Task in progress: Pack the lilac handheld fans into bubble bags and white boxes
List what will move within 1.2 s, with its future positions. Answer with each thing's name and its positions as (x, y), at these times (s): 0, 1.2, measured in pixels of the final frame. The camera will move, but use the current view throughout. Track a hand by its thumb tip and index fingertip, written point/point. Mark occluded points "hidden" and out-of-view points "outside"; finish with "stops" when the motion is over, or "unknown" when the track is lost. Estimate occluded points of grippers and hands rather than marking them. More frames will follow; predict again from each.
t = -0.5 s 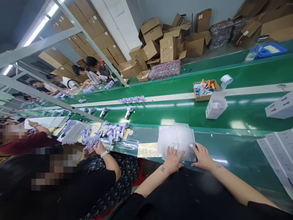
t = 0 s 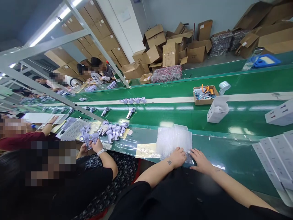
left hand: (185, 158)/(184, 158) (191, 153)/(192, 151)
right hand: (191, 166)/(189, 154) (193, 145)/(189, 144)

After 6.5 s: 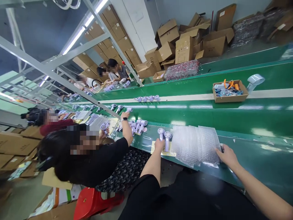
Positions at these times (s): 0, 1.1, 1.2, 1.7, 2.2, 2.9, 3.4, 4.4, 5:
lilac handheld fan: (161, 135) (245, 174) (247, 171) (248, 174) (251, 175) (256, 152) (251, 168) (243, 145) (249, 115)
clear bubble bag: hidden (225, 145) (227, 145) (227, 141) (221, 141) (255, 149) (254, 168) (250, 136) (252, 113)
white product box: hidden hidden hidden hidden hidden outside outside (236, 148) (240, 114)
left hand: (162, 139)/(160, 140) (220, 151)/(223, 152) (221, 149)/(224, 150) (223, 154)/(226, 156) (239, 160)/(239, 162) (251, 157)/(249, 135) (264, 176)/(263, 160) (246, 138)/(244, 130) (178, 132)/(177, 131)

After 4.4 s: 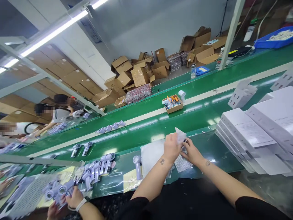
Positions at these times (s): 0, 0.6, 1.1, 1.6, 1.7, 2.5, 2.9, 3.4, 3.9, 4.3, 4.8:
lilac handheld fan: (182, 145) (183, 121) (191, 111) (191, 111) (191, 111) (191, 111) (191, 111) (191, 111) hidden hidden hidden
lilac handheld fan: (138, 166) (136, 162) (134, 160) (199, 154) (205, 157) (202, 169) (208, 172) (201, 172) (199, 173) (199, 169) (188, 162)
clear bubble bag: (181, 138) (181, 120) hidden hidden hidden hidden hidden hidden hidden hidden hidden
clear bubble bag: (183, 163) (183, 163) (183, 163) (179, 150) (179, 151) (183, 146) (185, 147) (188, 145) (183, 157) (193, 171) (185, 162)
white product box: (184, 149) (177, 120) (201, 110) stops
white product box: hidden hidden hidden hidden hidden hidden hidden hidden hidden (235, 135) (246, 134)
left hand: (179, 140)/(177, 135) (141, 155)/(141, 154) (137, 160)/(139, 165) (191, 163)/(189, 163) (190, 169)/(187, 166) (187, 156)/(188, 156) (190, 161)/(193, 163) (184, 161)/(186, 158) (188, 163)/(191, 164) (187, 166)/(187, 162) (182, 155)/(182, 154)
right hand: (181, 152)/(181, 144) (182, 125)/(183, 118) unknown

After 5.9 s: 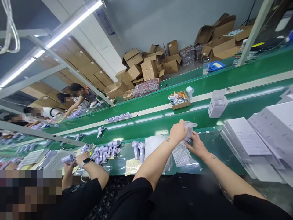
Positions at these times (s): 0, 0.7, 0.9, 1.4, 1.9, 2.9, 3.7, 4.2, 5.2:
lilac handheld fan: (188, 133) (186, 134) (188, 126) (192, 110) (192, 110) (192, 110) (192, 110) hidden hidden
lilac handheld fan: (136, 149) (136, 149) (134, 147) (138, 145) (205, 155) (204, 174) (198, 164) (185, 156) (186, 141)
clear bubble bag: (182, 155) (182, 155) (182, 155) (182, 155) (184, 148) (189, 144) (194, 164) (183, 156) (184, 138)
white product box: (189, 140) (185, 132) (188, 125) (193, 111) stops
white product box: hidden hidden hidden hidden hidden hidden (237, 141) (244, 142) (187, 147)
left hand: (188, 130)/(185, 126) (180, 143)/(177, 133) (138, 150)/(140, 150) (139, 148)/(142, 152) (189, 166)/(188, 164) (196, 170)/(198, 169) (185, 164)/(186, 148) (184, 156)/(180, 143) (184, 143)/(181, 136)
right hand: (186, 143)/(187, 137) (186, 137)/(187, 130) unknown

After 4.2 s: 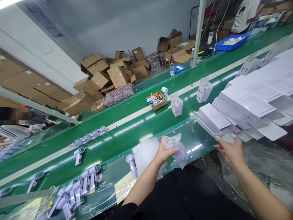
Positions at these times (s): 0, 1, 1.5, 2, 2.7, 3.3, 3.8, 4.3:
lilac handheld fan: (178, 150) (174, 136) (170, 131) (158, 114) (162, 111) stops
lilac handheld fan: (132, 164) (132, 164) (132, 164) (132, 163) (177, 145) (179, 155) (186, 159) (184, 156)
clear bubble bag: (177, 150) (172, 133) (169, 129) (155, 114) hidden hidden hidden hidden
clear bubble bag: hidden hidden hidden (152, 158) (154, 153) (161, 147) (166, 138) (172, 149)
white product box: (215, 121) (176, 142) (168, 132) (157, 115) (162, 112) stops
left hand: (178, 149)/(171, 139) (174, 138)/(170, 133) (166, 148)/(163, 143) (134, 168)/(132, 171) (158, 167)/(160, 164) (168, 151)/(167, 152) (172, 150)/(174, 150) (169, 147)/(170, 147)
right hand: (214, 136)/(225, 134) (174, 145)/(172, 139) (173, 135)/(170, 130) (158, 118)/(154, 113) (174, 143)/(175, 143) (176, 151)/(174, 149) (180, 151)/(177, 144) (181, 153)/(176, 149)

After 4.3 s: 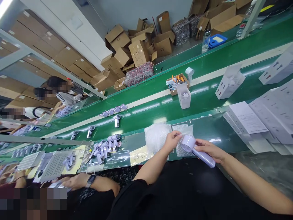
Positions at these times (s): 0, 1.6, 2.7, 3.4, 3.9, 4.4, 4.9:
lilac handheld fan: (197, 150) (201, 153) (181, 131) (204, 119) (191, 119) (173, 101) (178, 97)
lilac handheld fan: hidden hidden (141, 136) (141, 136) (141, 136) (140, 135) (164, 133)
clear bubble bag: (184, 139) (191, 149) (180, 130) (206, 116) (191, 116) (170, 100) hidden
white product box: (247, 119) (247, 119) hidden (202, 127) (192, 117) (172, 102) (179, 98)
left hand: (181, 137)/(183, 137) (197, 145)/(197, 146) (172, 125)/(172, 125) (202, 123)/(202, 116) (190, 129)/(191, 125) (142, 139)/(140, 140) (160, 139)/(164, 140)
right hand: (195, 148)/(190, 142) (194, 145)/(196, 145) unknown

